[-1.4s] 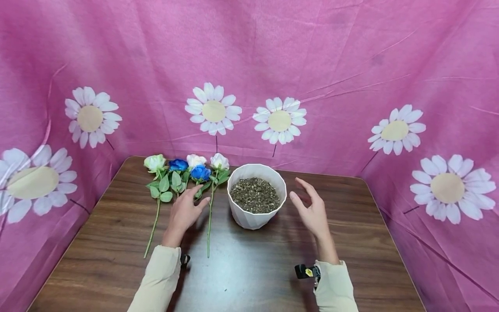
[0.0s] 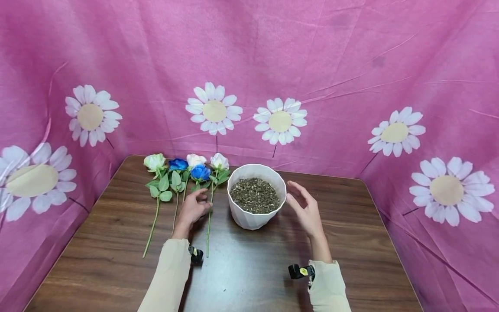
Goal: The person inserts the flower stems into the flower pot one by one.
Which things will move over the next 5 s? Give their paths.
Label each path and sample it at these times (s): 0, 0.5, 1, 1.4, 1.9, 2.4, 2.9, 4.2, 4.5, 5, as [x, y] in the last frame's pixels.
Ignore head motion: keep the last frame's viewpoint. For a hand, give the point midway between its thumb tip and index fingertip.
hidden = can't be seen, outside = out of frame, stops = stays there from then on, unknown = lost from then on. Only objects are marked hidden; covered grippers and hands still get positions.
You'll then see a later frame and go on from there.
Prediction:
white rose: [213, 190] [213, 190] [217, 190] [218, 190] [217, 188] [210, 182] [204, 173] [204, 149] [207, 147] [212, 142]
left hand: [212, 198] [216, 198] [220, 201] [221, 201] [221, 196] [214, 187] [209, 179] [212, 154] [216, 153] [222, 150]

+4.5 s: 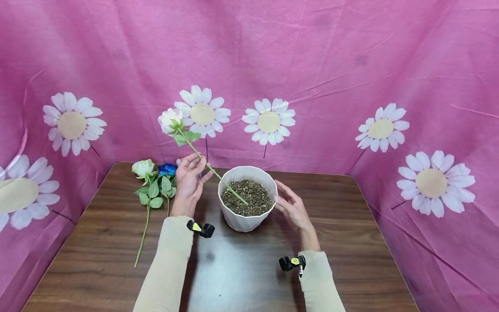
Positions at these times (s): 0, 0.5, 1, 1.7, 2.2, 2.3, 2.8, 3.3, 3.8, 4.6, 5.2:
white rose: [195, 151] [200, 145] [213, 138] [232, 133] [239, 138] [239, 139] [235, 142] [238, 144] [241, 144] [240, 145] [230, 143]
left hand: [205, 156] [211, 153] [224, 151] [241, 149] [247, 156] [247, 156] [246, 160] [248, 159] [247, 157] [247, 160] [241, 155]

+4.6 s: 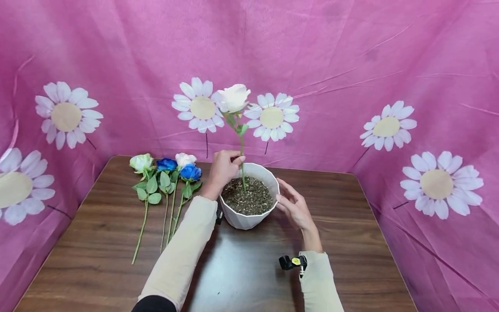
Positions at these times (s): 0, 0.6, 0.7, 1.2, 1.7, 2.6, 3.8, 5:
white rose: [242, 141] [232, 139] stops
blue rose: [183, 196] [183, 196] [183, 196] [183, 196] [183, 196] [183, 196] [177, 199] [171, 188]
left hand: [249, 157] [243, 153] [240, 153] [222, 163] [197, 178] [186, 201] [189, 199] [191, 182]

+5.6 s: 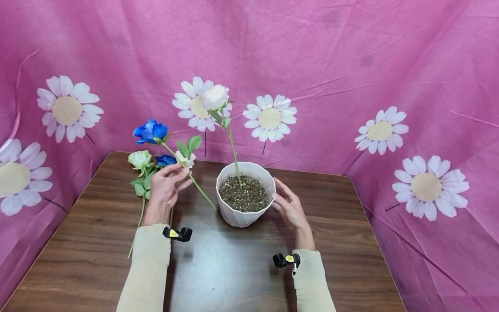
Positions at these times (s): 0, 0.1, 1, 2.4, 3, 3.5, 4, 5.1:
blue rose: [180, 162] [179, 160] [177, 145] [210, 148] [216, 150] [219, 151] [222, 153] [224, 156]
left hand: [187, 168] [186, 165] [181, 145] [218, 154] [222, 155] [225, 157] [228, 159] [231, 164]

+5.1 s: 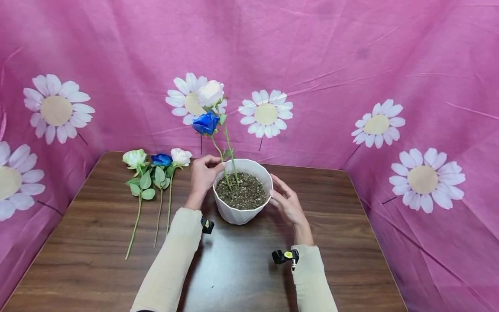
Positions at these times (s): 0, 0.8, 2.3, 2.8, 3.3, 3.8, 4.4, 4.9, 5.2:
pale pink rose: [171, 185] [171, 185] [171, 185] [171, 187] [176, 186] [180, 181] [181, 173] [178, 159] [178, 156]
left hand: [227, 162] [214, 161] [173, 192] [175, 193] [179, 190] [184, 183] [187, 174] [182, 160] [179, 155]

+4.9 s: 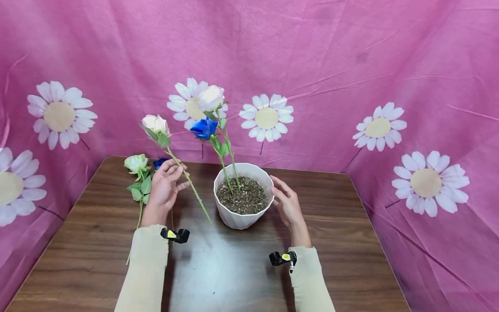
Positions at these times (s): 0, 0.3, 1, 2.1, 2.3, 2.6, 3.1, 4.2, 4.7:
pale pink rose: [179, 163] [178, 161] [170, 142] [199, 141] [200, 142] [203, 145] [205, 148] stops
left hand: [183, 164] [180, 159] [181, 147] [207, 153] [208, 154] [212, 155] [215, 159] [217, 164] [217, 165]

